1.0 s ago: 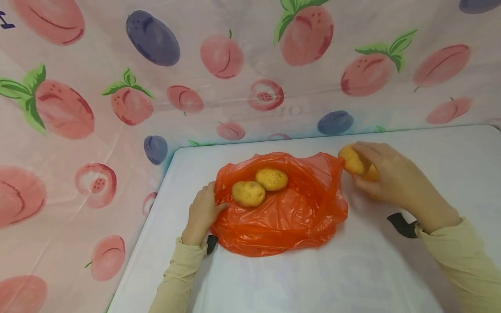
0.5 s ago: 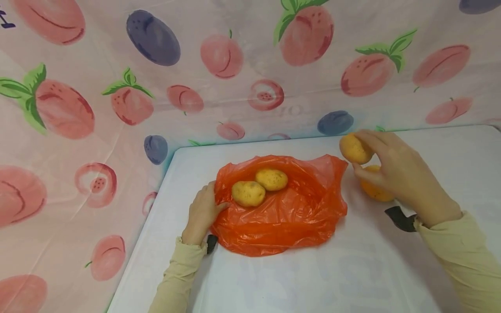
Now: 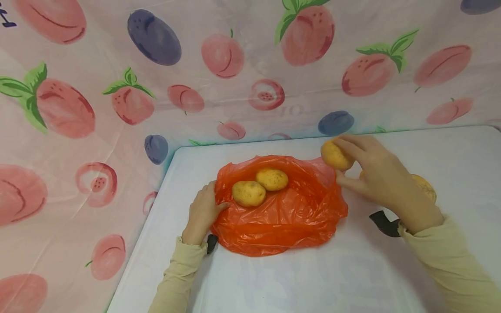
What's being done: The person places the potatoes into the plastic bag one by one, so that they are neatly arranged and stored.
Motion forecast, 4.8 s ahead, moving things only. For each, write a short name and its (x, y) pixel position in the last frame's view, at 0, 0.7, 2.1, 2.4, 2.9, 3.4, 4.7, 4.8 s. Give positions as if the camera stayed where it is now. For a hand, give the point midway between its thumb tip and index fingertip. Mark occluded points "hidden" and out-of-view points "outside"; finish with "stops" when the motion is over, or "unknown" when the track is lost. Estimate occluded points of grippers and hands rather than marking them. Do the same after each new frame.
yellow potato with dark specks: (337, 155) (312, 164) (284, 188) (287, 189) (290, 190) (292, 191) (282, 194) (282, 196)
right hand: (337, 158) (312, 166) (282, 189) (284, 190) (287, 191) (290, 191) (280, 194) (280, 196)

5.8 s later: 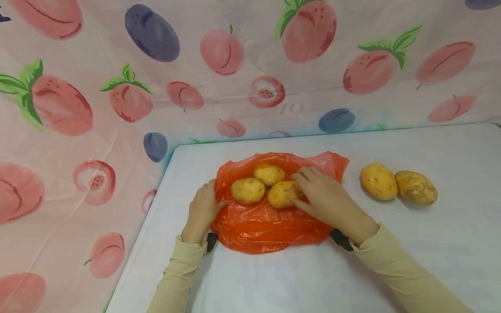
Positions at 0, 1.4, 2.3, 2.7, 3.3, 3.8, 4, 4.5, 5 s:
smooth yellow potato: (378, 182) (378, 182) (378, 182) (378, 182) (373, 179) (371, 179) (370, 179) (368, 179) (361, 173)
right hand: (292, 192) (332, 183) (353, 180) (358, 180) (364, 181) (364, 184) (363, 183) (362, 182) (353, 175)

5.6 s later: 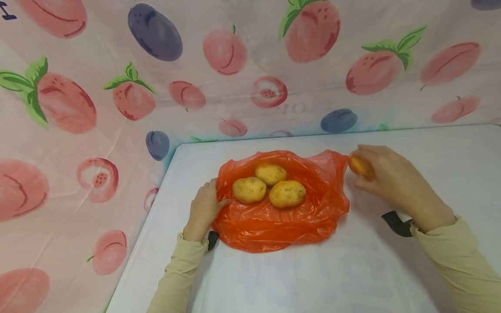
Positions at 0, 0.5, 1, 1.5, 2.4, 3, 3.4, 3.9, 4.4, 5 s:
smooth yellow potato: (362, 166) (366, 158) (358, 156) (338, 158) (300, 171) (280, 182) (271, 189) (260, 196) (254, 205) (249, 216)
right hand: (354, 168) (358, 162) (351, 159) (333, 161) (296, 177) (278, 187) (269, 191) (258, 199) (252, 209) (246, 217)

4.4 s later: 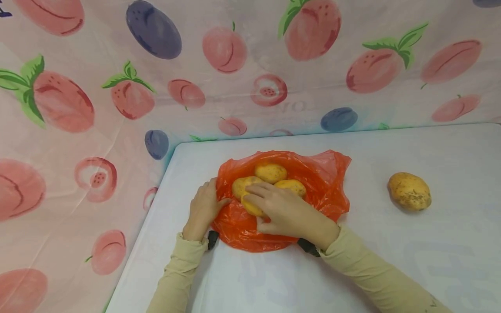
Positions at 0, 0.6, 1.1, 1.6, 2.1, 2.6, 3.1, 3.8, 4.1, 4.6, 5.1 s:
smooth yellow potato: (254, 204) (250, 215) (248, 215) (247, 217) (248, 215) stops
right hand: (252, 209) (246, 216) (243, 214) (244, 220) (245, 220) (251, 220) (261, 220) (278, 218) (285, 216) (302, 211) (320, 205)

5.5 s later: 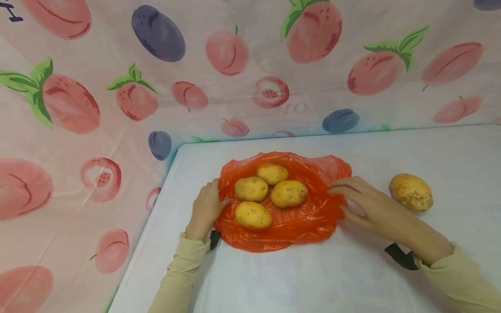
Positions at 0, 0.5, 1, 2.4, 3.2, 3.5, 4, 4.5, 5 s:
yellow potato with brown patches: (411, 192) (411, 192) (411, 192) (410, 192) (402, 189) (393, 185) (379, 183) (360, 176) (346, 166)
right hand: (336, 203) (350, 199) (370, 199) (403, 198) (393, 194) (385, 191) (376, 187) (358, 179) (341, 168)

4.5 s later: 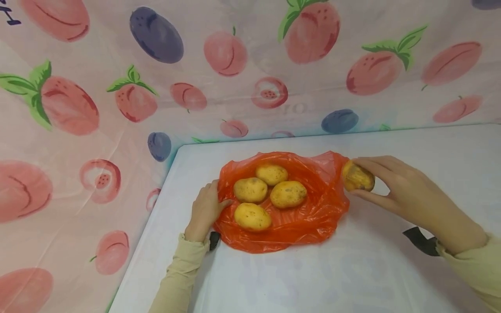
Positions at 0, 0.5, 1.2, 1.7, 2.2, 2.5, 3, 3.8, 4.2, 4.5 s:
yellow potato with brown patches: (359, 177) (344, 166) (323, 170) (309, 185) (305, 197) (305, 202) (304, 205) (306, 212) (303, 211) (301, 211)
right hand: (356, 179) (339, 169) (315, 175) (301, 189) (295, 198) (294, 203) (294, 207) (296, 216) stops

